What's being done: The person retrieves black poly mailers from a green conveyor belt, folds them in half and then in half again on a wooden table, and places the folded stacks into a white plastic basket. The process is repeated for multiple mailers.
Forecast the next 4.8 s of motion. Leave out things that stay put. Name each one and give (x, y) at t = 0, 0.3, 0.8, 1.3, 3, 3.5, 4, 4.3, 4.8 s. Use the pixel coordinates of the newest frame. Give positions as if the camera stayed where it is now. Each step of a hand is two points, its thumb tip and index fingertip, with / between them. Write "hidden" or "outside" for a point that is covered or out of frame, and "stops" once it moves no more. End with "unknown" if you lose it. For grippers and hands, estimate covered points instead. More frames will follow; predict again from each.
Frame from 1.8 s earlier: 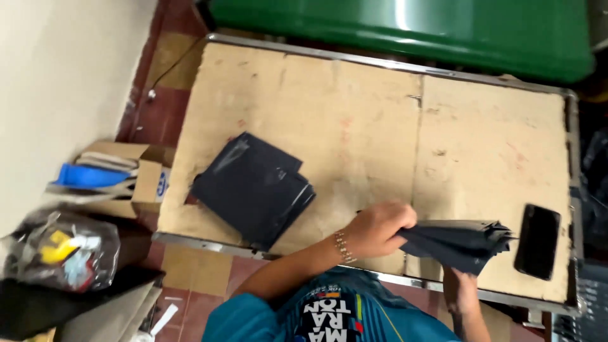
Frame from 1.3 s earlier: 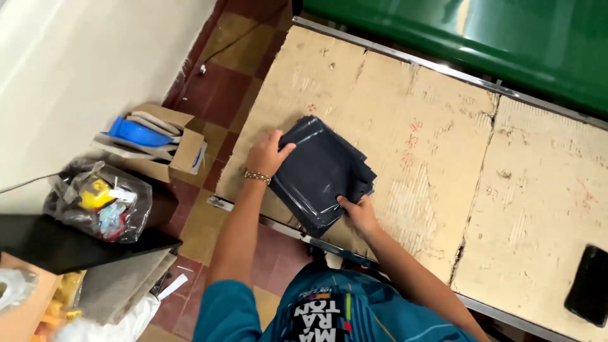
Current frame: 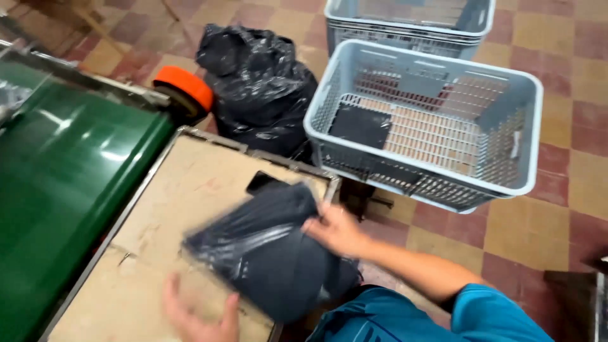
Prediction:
black poly mailer stack: (271, 249) (384, 94) (354, 140) (356, 124) hidden hidden hidden hidden hidden
left hand: (249, 277)/(194, 255) (315, 234)/(300, 209) unknown
right hand: (308, 219)/(310, 212) (416, 94)/(419, 85) (367, 150)/(373, 144) (377, 109)/(380, 97) unknown

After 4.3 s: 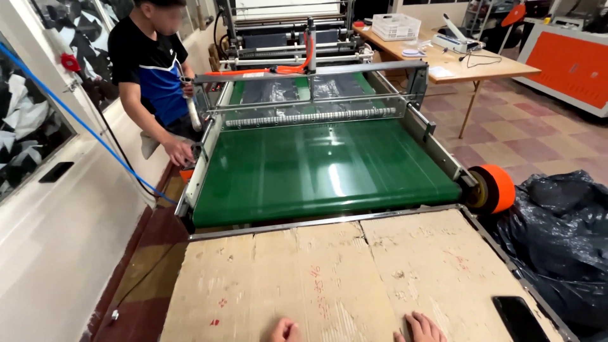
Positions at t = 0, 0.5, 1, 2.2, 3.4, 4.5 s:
black poly mailer stack: (269, 98) (269, 98) (269, 98) outside (273, 307) (271, 295)
left hand: (295, 323)/(295, 327) (288, 248)/(287, 251) (263, 226)/(270, 230) outside outside (184, 162)/(158, 164)
right hand: (394, 333)/(407, 313) (401, 252)/(403, 250) (399, 212)/(390, 215) outside outside/(358, 327) (298, 318)/(290, 317)

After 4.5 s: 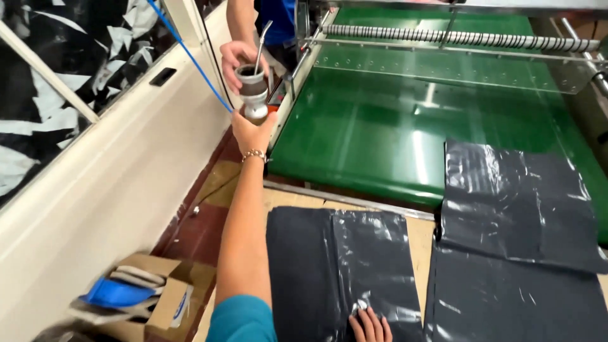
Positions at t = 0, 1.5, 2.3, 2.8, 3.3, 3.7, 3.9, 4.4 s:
black poly mailer stack: (342, 276) (342, 276) (342, 276) (342, 276) (349, 289) (342, 282) stops
metal mate cup with straw: (253, 92) outside outside hidden hidden hidden hidden hidden
left hand: (274, 114)/(245, 109) outside outside outside outside outside outside outside

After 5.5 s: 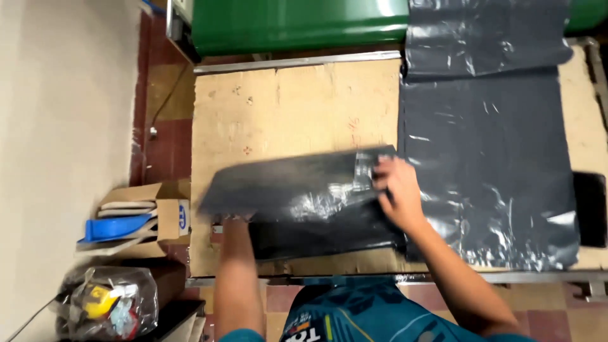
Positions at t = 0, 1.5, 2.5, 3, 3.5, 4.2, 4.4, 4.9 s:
black poly mailer stack: (309, 199) (310, 204) (316, 201) (284, 203) stops
black poly mailer stack: (486, 133) (486, 133) (486, 133) (472, 134) (477, 134) (480, 128) (488, 128) (496, 210)
left hand: (257, 221)/(272, 188) (275, 268)/(268, 239) (267, 197)/(265, 197) (393, 232)/(386, 218) (398, 220)/(414, 203) (401, 216)/(421, 204) (416, 210)/(425, 199) (518, 325)/(539, 334)
right hand: (374, 184)/(376, 185) (339, 239)/(347, 212) (369, 243)/(368, 242) (566, 246)/(585, 249) (444, 241)/(453, 226) (446, 231)/(454, 227) (460, 229)/(467, 228) (577, 319)/(590, 333)

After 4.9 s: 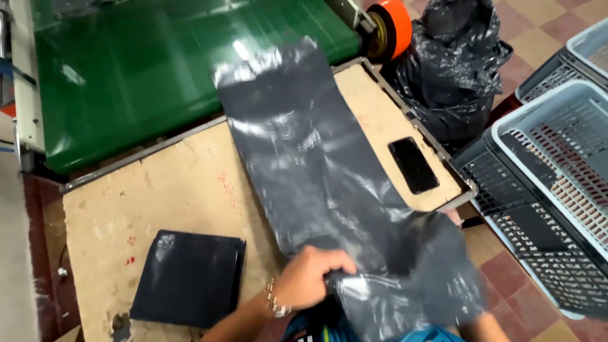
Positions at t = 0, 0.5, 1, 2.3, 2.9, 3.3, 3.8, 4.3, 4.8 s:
black poly mailer stack: (333, 195) (319, 178) (303, 164) (318, 191) (357, 186) (359, 188) (334, 214) (199, 275) (205, 275)
left hand: (340, 272)/(351, 270) (247, 136)/(244, 143) (244, 153)/(230, 147) (303, 247)/(295, 238) (320, 160)/(328, 185) (325, 176)/(311, 175) (288, 230)/(280, 226) (149, 276)/(133, 286) (162, 252)/(150, 258)
right hand: (410, 247)/(421, 253) (377, 103)/(368, 106) (324, 104)/(337, 92) (347, 215)/(335, 205) (374, 216)/(370, 225) (383, 201)/(377, 206) (349, 200)/(351, 194) (228, 271)/(225, 264) (229, 279)/(234, 259)

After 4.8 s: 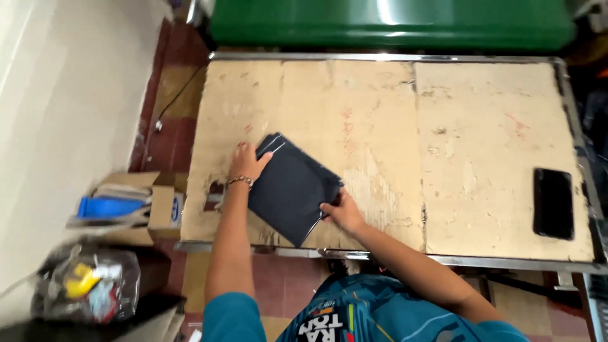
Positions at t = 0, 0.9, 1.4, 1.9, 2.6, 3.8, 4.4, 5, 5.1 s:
black poly mailer stack: (293, 190) outside outside outside outside hidden hidden hidden hidden
left hand: (270, 151)/(257, 150) (606, 204)/(586, 149) (468, 215)/(461, 198) (508, 228)/(496, 214) (517, 237)/(513, 226) (349, 168)/(347, 169) (323, 71)/(322, 75) (295, 48)/(300, 56) (294, 74)/(296, 82)
right hand: (320, 205)/(328, 191) outside outside outside outside (436, 166)/(432, 162) (462, 87)/(454, 88) (472, 48)/(457, 60) (459, 94)/(457, 99)

